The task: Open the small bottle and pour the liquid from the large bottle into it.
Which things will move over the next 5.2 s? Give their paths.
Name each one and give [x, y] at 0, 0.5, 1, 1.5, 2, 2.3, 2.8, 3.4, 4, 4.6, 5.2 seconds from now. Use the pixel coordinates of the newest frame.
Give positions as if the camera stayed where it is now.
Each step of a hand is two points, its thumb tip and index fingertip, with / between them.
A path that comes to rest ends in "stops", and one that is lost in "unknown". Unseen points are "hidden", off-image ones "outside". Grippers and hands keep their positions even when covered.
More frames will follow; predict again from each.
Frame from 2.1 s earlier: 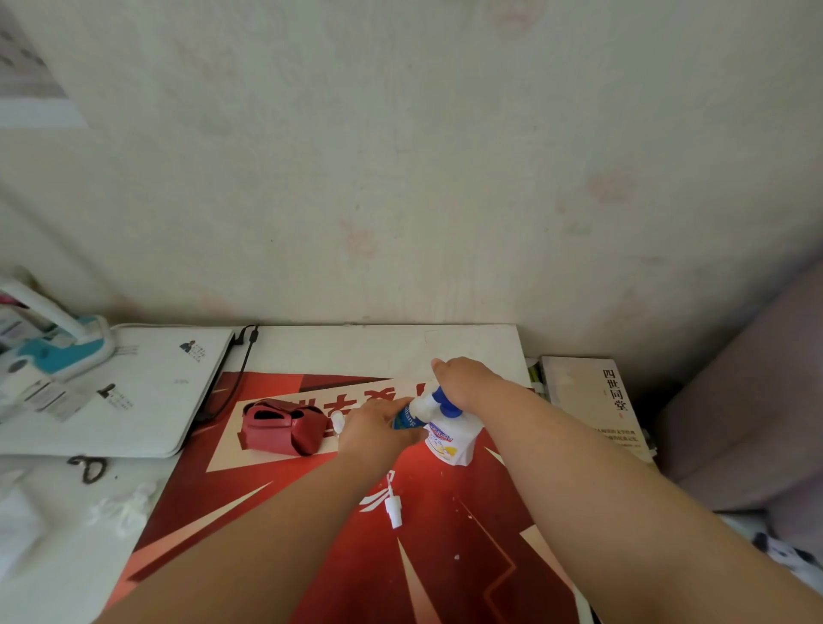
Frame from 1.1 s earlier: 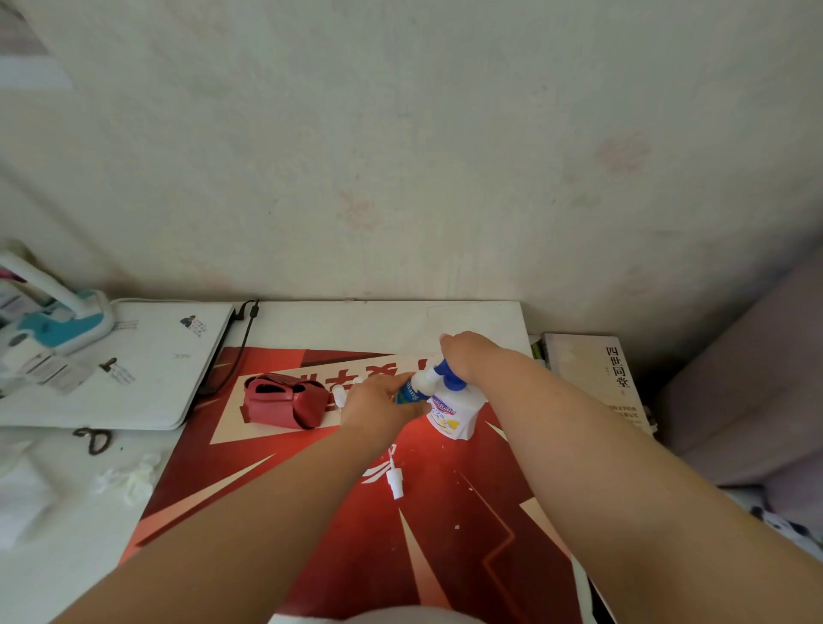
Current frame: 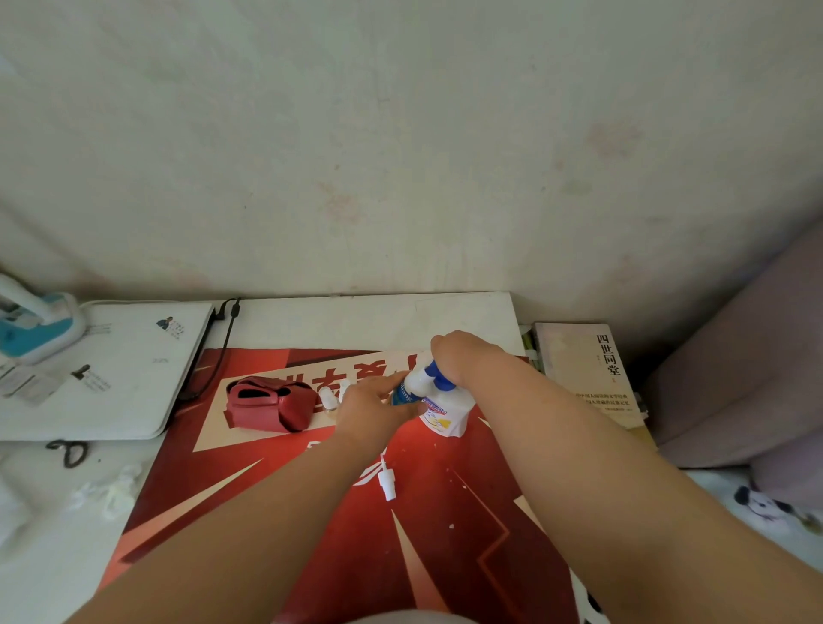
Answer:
right hand: [443, 378]/[442, 359] [441, 378]/[440, 360] [446, 380]/[444, 363] [440, 373]/[430, 330] [443, 339]/[450, 352] [444, 360]/[441, 338] [446, 379]/[444, 347] [444, 379]/[443, 353] stops

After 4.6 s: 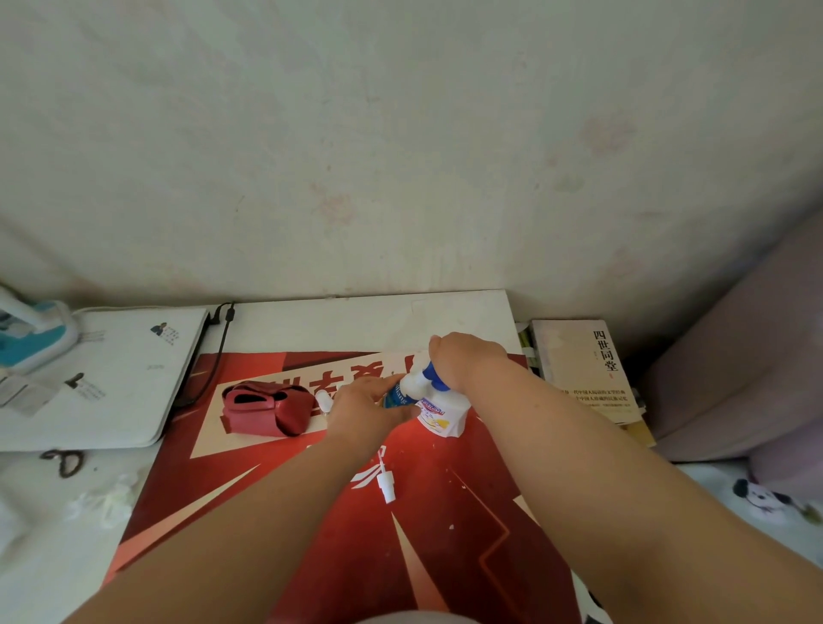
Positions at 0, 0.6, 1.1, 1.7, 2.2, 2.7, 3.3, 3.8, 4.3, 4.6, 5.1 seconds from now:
right hand: [445, 375]/[442, 356] [444, 377]/[440, 354] [439, 373]/[436, 343] [441, 377]/[432, 332] [441, 380]/[437, 337] [442, 379]/[439, 352] [441, 379]/[444, 362] [442, 378]/[443, 361] [440, 378]/[443, 357] stops

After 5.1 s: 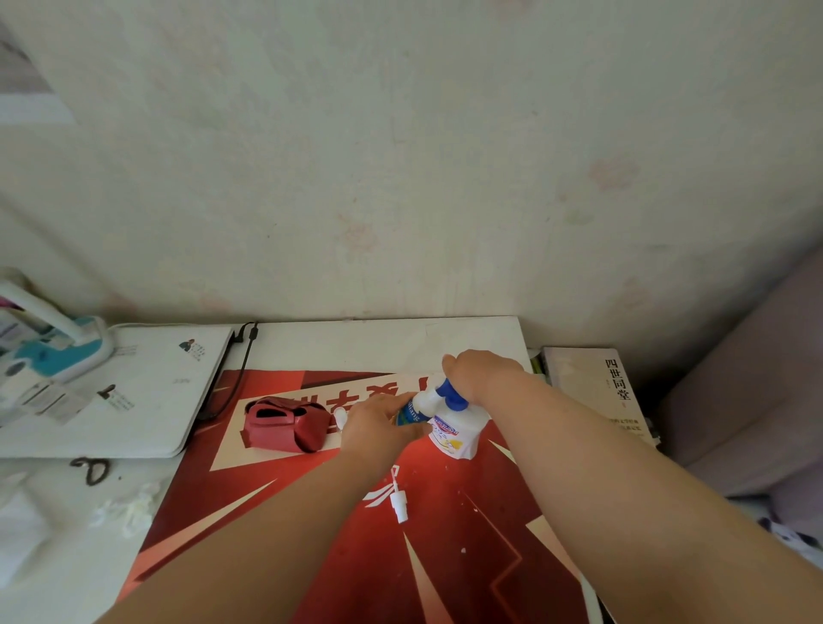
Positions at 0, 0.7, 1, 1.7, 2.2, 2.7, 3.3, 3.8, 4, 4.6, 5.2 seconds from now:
small white bottle with blue label: [417, 409] [415, 408] [415, 408] [418, 410] [416, 414] [415, 414] [415, 414] [414, 417] [415, 417] [416, 415] [388, 420]
left hand: [429, 421]/[417, 390] [426, 418]/[415, 388] [428, 420]/[418, 390] [430, 423]/[419, 390] [427, 427]/[417, 395] [426, 426]/[414, 392] [425, 425]/[414, 393] [424, 427]/[413, 395] [426, 428]/[415, 396] [425, 429]/[416, 396] [398, 426]/[380, 397]
right hand: [459, 399]/[456, 375] [455, 400]/[455, 373] [454, 401]/[456, 377] [458, 399]/[456, 381] [462, 397]/[455, 380] [459, 401]/[451, 372] [453, 400]/[440, 358] [452, 400]/[430, 349] [453, 393]/[433, 345] [446, 368]/[441, 355] [412, 372]/[409, 358]

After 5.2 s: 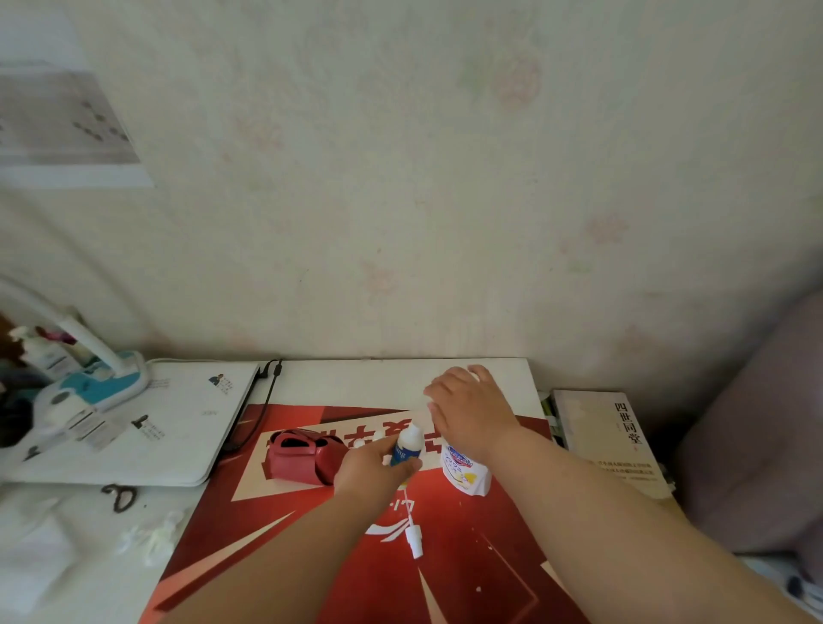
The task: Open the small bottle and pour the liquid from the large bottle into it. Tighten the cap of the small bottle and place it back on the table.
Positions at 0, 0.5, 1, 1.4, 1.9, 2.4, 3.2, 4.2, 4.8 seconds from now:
small white bottle with blue label: [406, 449] [373, 457] [352, 471] [346, 497] [335, 513] [342, 505] [346, 474] [379, 398] [376, 380]
white spray cap with tube: [414, 539] [414, 539] [414, 539] hidden hidden hidden [394, 512] [447, 303] [427, 275]
left hand: [416, 455]/[399, 427] [389, 467]/[378, 445] [365, 486]/[353, 462] [357, 513]/[346, 489] [347, 528]/[336, 505] [353, 517]/[342, 495] [356, 489]/[346, 461] [391, 416]/[383, 385] [388, 389]/[372, 355]
right hand: [430, 402]/[427, 390] [413, 464]/[389, 433] [404, 488]/[385, 459] [404, 518]/[396, 485] [431, 556]/[407, 509] [424, 550]/[409, 504] [398, 525]/[391, 489] [444, 309]/[432, 294] [424, 282]/[411, 274]

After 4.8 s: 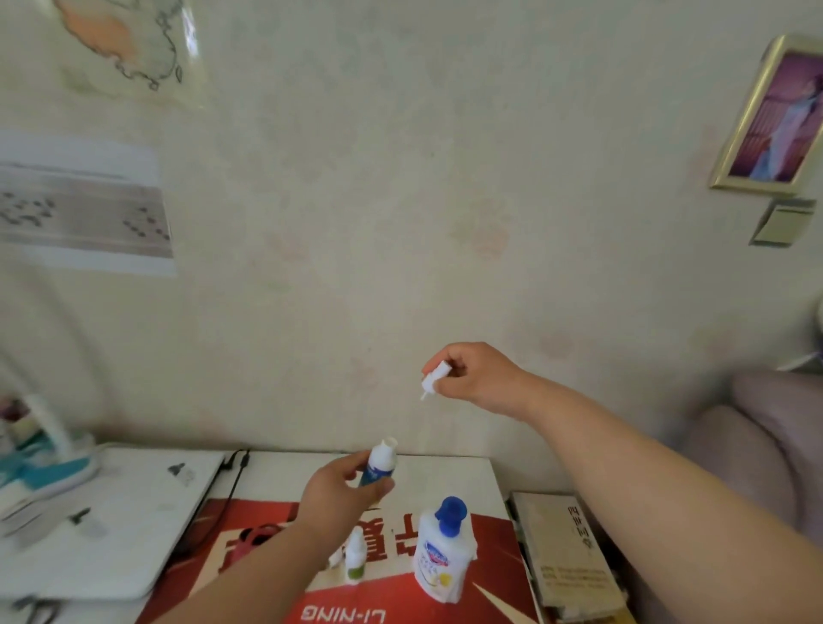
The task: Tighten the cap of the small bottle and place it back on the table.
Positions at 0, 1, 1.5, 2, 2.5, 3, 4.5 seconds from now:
small white bottle with blue label: [379, 467] [388, 457] [392, 446] [391, 443] [392, 444] [392, 433] [396, 431]
white spray cap with tube: [435, 377] [428, 372] [409, 390] [400, 403] [398, 400] [398, 390] [404, 390]
left hand: [391, 475]/[375, 444] [400, 463]/[385, 429] [402, 451]/[388, 419] [403, 444]/[391, 416] [405, 446]/[392, 419] [404, 436]/[393, 413] [407, 432]/[398, 412]
right hand: [431, 383]/[424, 375] [422, 378]/[417, 373] [406, 397]/[396, 389] [400, 408]/[384, 397] [382, 411]/[381, 386] [377, 404]/[377, 366] [389, 401]/[388, 355]

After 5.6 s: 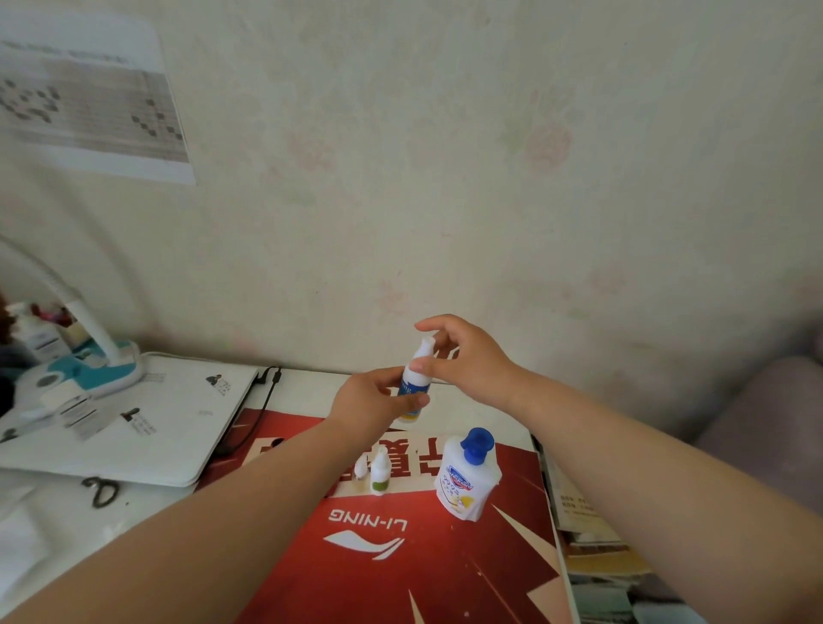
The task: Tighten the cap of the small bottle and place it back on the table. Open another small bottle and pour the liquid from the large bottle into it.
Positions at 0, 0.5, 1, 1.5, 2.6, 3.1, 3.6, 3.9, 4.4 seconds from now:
small white bottle with blue label: [413, 389] [418, 397] [421, 415] [416, 441] [409, 477] stops
white spray cap with tube: [424, 351] [426, 361] [427, 380] [418, 414] [411, 459] stops
small white bottle with green label: [381, 471] [381, 471] [381, 471] [381, 471] [381, 471] [381, 471] [381, 471] [378, 471] [384, 452]
left hand: [426, 391]/[418, 369] [429, 404]/[419, 384] [427, 420]/[422, 397] [409, 447]/[406, 411] [349, 446]/[352, 416] [348, 440]/[351, 413] [336, 449]/[339, 420] stops
right hand: [410, 360]/[412, 322] [412, 376]/[412, 335] [415, 389]/[423, 357] [415, 418]/[411, 407] [413, 460]/[412, 446] [406, 466]/[405, 447] [391, 451]/[394, 443] [382, 459]/[384, 448] [393, 424]/[392, 421]

